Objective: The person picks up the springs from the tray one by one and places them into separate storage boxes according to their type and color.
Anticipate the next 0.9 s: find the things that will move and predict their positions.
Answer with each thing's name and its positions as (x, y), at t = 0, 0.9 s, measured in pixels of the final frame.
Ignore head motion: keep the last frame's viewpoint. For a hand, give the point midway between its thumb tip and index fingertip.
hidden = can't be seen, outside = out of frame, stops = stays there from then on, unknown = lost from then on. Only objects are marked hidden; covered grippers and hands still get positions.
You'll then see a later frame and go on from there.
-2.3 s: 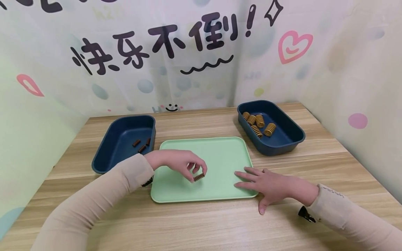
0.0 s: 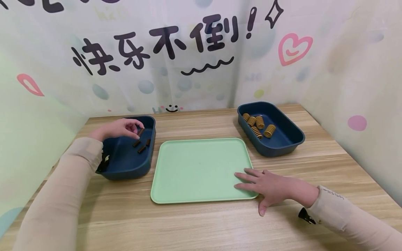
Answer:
small brown spring: (141, 131) (139, 143)
left hand: (141, 134) (141, 144)

